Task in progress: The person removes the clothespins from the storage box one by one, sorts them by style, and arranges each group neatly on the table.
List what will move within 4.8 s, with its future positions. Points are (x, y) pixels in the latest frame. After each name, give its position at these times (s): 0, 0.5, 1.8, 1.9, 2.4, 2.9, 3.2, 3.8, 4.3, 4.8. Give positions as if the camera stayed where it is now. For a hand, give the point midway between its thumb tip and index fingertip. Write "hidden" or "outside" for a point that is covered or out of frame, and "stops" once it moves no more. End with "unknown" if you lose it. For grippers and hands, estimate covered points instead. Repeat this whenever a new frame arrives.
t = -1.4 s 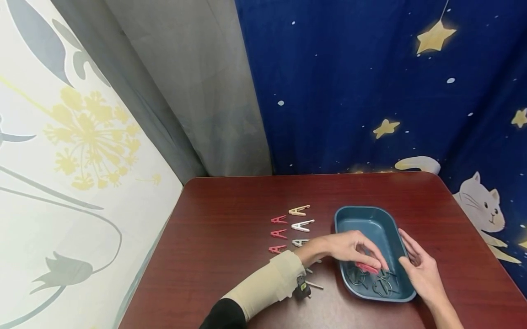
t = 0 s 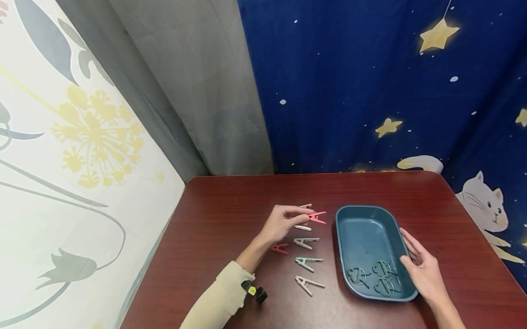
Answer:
red clothespin: (316, 218) (294, 229) (280, 268) stops
left hand: (308, 216) (285, 228) (268, 267) (268, 267) (268, 267) (265, 262) (255, 246) (277, 199) (329, 198) (360, 215)

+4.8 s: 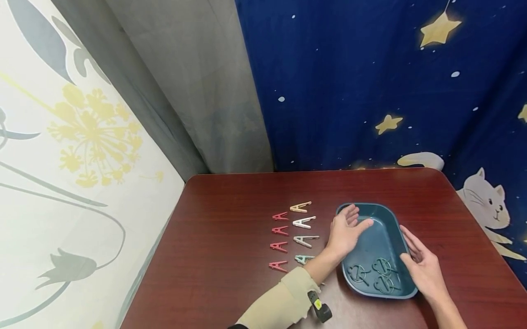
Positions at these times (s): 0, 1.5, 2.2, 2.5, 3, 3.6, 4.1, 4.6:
dark green round clip: (383, 266) (383, 266) (386, 263) (389, 260) (391, 251) (393, 239) (374, 223) (329, 210)
left hand: (359, 212) (385, 261) (386, 265) (388, 264) (394, 254) (388, 238) (365, 223) (317, 211)

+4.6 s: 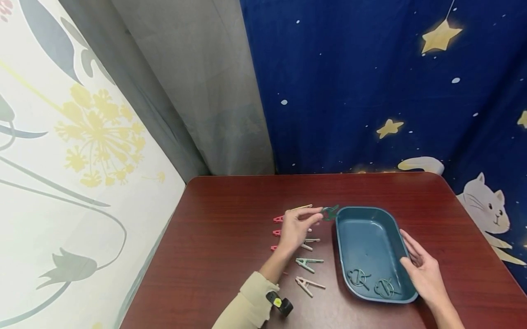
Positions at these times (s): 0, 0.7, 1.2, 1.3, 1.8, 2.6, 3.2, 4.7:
dark green round clip: (331, 213) (271, 216) (262, 224) stops
left hand: (319, 214) (262, 214) (251, 220) (251, 221) (251, 223) (252, 223) (240, 202) (371, 224)

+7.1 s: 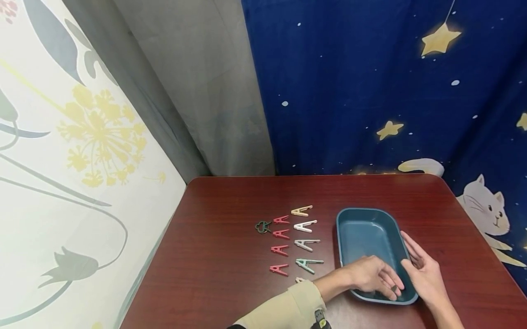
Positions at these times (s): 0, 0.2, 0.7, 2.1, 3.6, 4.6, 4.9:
dark green round clip: (393, 291) (394, 290) (395, 289) (383, 250) (274, 223) (260, 238) (260, 240)
left hand: (397, 296) (398, 297) (401, 283) (385, 248) (266, 226) (248, 235) (248, 237)

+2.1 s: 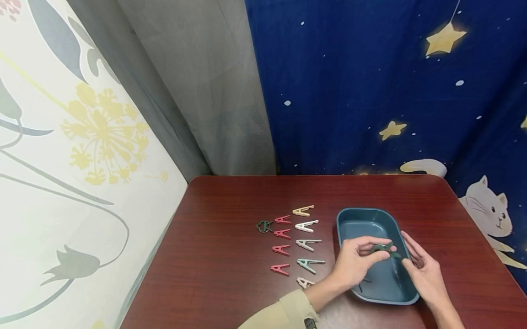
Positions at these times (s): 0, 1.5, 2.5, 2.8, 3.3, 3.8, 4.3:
dark green round clip: (385, 250) (275, 223) (261, 238) stops
left hand: (387, 248) (268, 226) (250, 235) (249, 237) (251, 237) (250, 237) (245, 229)

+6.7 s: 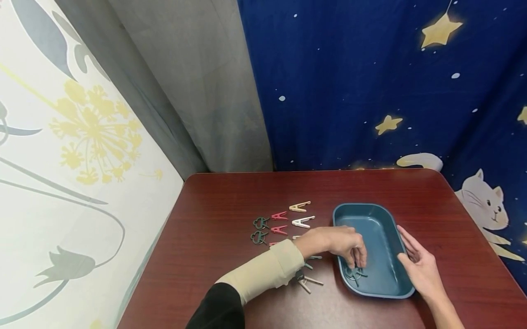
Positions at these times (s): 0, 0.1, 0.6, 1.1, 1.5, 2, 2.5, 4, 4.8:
dark green round clip: (354, 273) (354, 273) (354, 275) (362, 277) (359, 267) (358, 262) (347, 271) (280, 248) (258, 244)
left hand: (355, 272) (355, 272) (352, 274) (360, 275) (363, 270) (362, 262) (348, 269) (279, 243) (247, 242)

